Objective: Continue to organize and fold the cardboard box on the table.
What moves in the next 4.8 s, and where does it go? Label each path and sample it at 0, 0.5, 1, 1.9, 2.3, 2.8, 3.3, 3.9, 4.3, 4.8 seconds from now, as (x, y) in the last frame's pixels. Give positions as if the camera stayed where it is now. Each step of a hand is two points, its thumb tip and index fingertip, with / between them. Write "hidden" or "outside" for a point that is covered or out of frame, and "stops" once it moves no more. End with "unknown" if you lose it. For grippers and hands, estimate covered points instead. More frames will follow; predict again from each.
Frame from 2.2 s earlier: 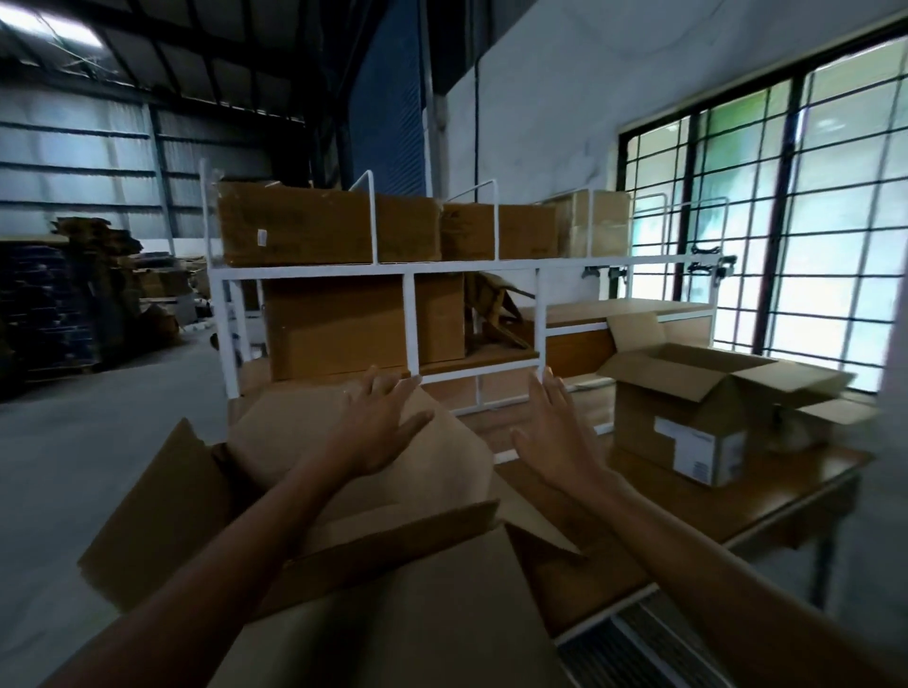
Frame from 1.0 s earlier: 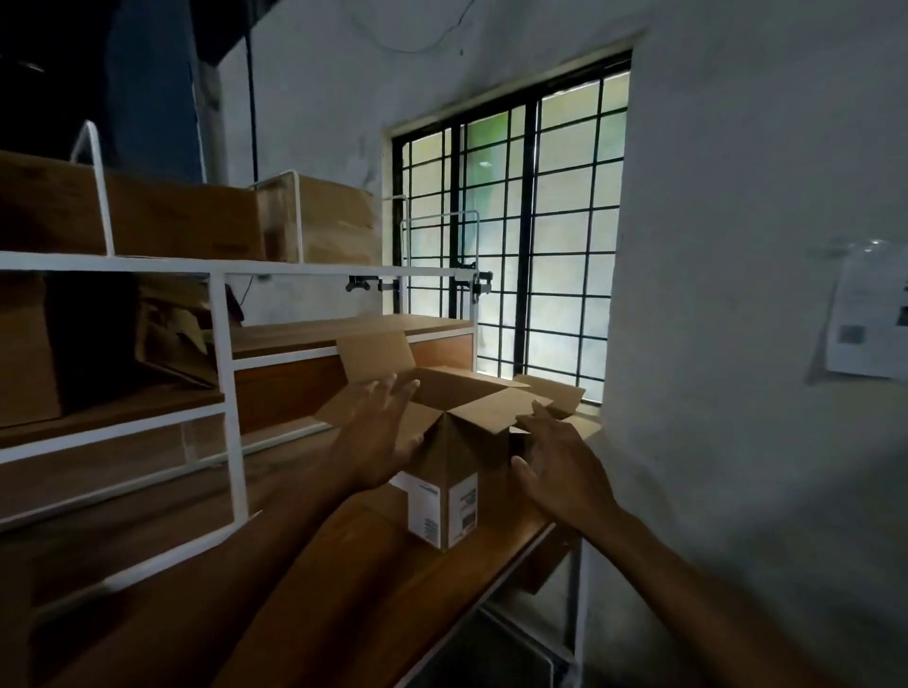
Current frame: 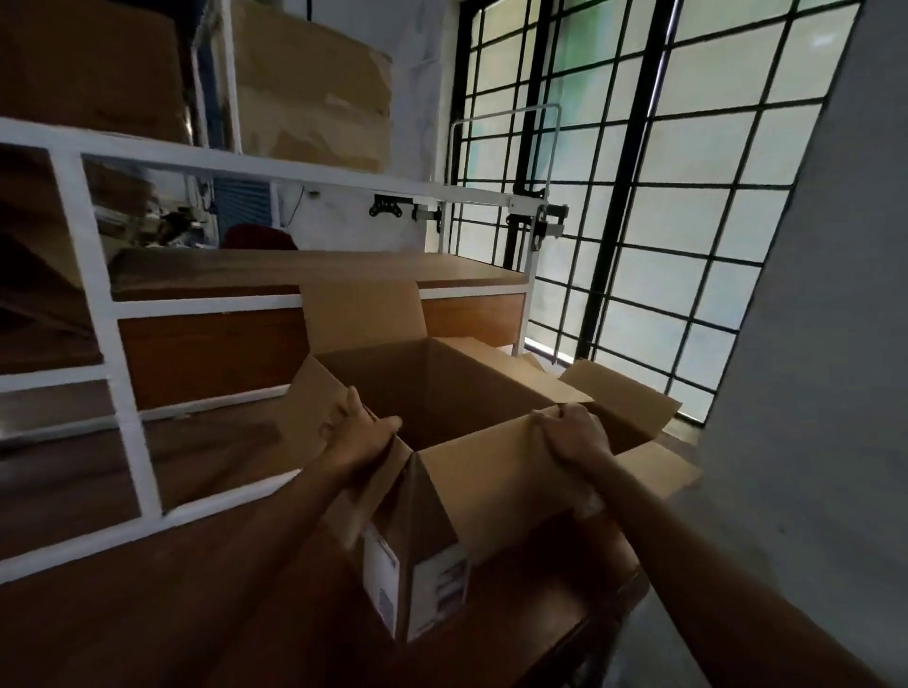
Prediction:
medium cardboard box with white label: (443, 475) (437, 467) (431, 521) outside hidden hidden hidden hidden hidden hidden
left hand: (391, 413)/(342, 391) (401, 403)/(332, 385) (335, 445)/(335, 457) unknown
right hand: (538, 411)/(544, 427) (539, 398)/(542, 415) (548, 428)/(546, 441) outside unknown

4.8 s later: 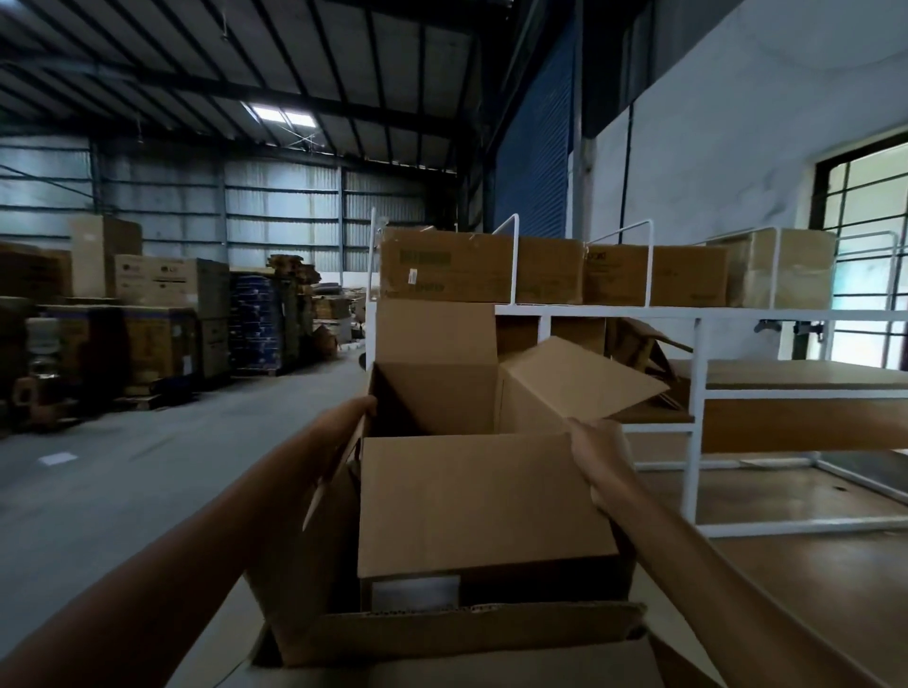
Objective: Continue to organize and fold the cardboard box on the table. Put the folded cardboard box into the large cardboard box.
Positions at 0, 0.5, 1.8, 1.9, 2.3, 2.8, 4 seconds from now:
medium cardboard box with white label: (475, 461) (468, 534) (436, 533) (435, 536) (431, 504) stops
left hand: (379, 405)/(373, 428) (388, 494)/(366, 492) (347, 524)/(363, 518) (353, 535)/(364, 536) (497, 479)/(489, 434) outside/(881, 336) outside
right hand: (572, 418)/(561, 432) (567, 509)/(576, 519) (473, 512)/(491, 552) (475, 514)/(493, 552) (524, 528)/(527, 483) outside outside

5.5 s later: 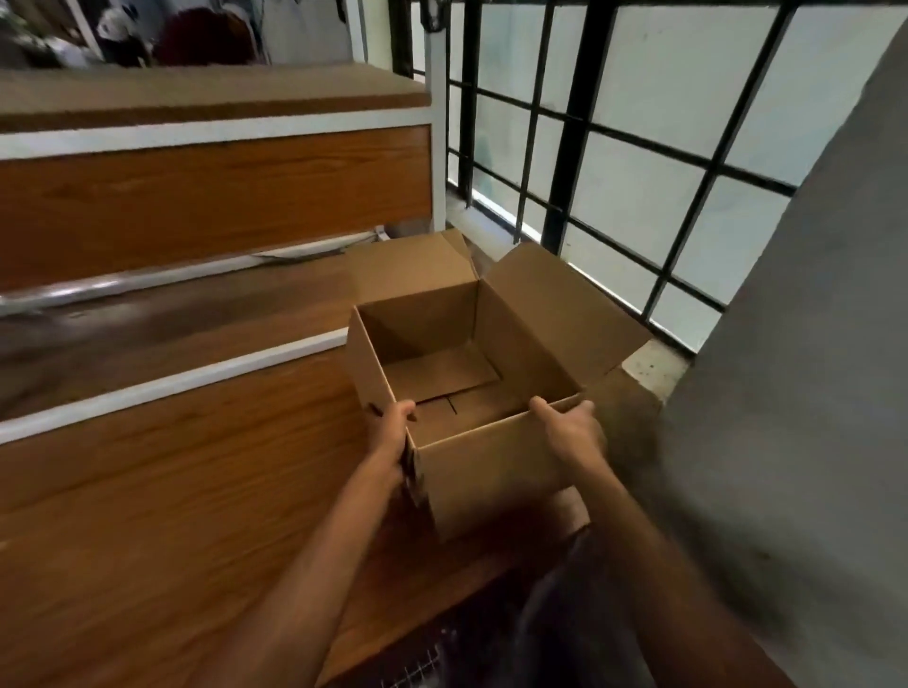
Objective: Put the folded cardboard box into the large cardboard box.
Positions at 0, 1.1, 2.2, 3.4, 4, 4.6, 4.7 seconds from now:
small cardboard box: (468, 383) outside hidden hidden hidden hidden hidden
right hand: (535, 397)/(572, 407) outside unknown

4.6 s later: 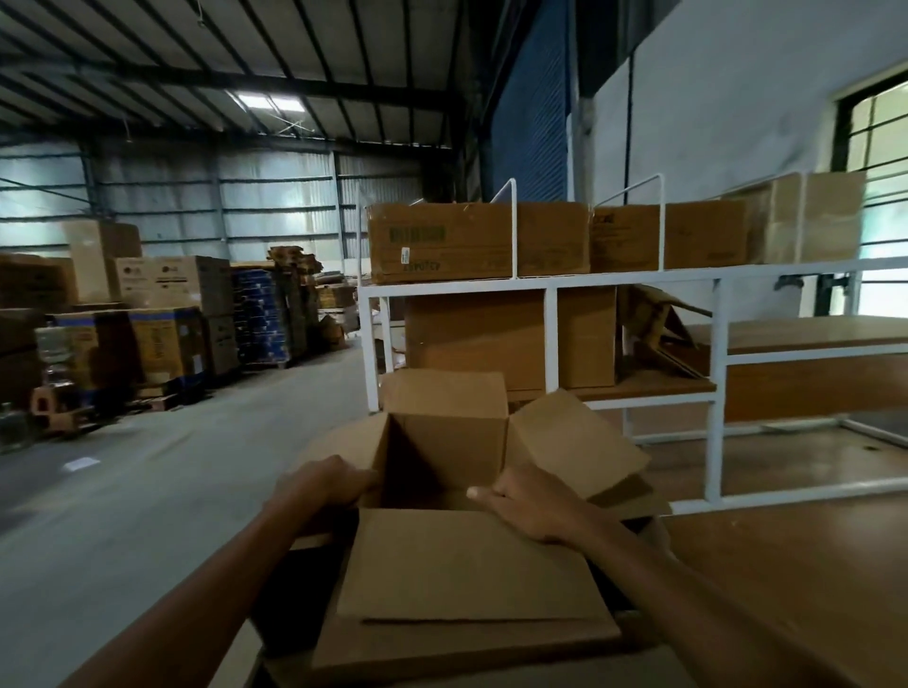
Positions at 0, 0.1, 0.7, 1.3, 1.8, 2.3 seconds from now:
small cardboard box: (451, 489) (452, 497) (429, 487) (441, 483) (436, 494) (431, 509)
left hand: (383, 474)/(340, 482) (377, 497)/(335, 490) (423, 493)/(422, 529) (424, 506)/(420, 520) (435, 508)/(423, 530) (459, 575)/(448, 548)
right hand: (468, 486)/(504, 522) (467, 508)/(503, 534) (447, 536)/(451, 550) (452, 513)/(465, 564) (489, 498)/(500, 524) (518, 615)/(526, 566)

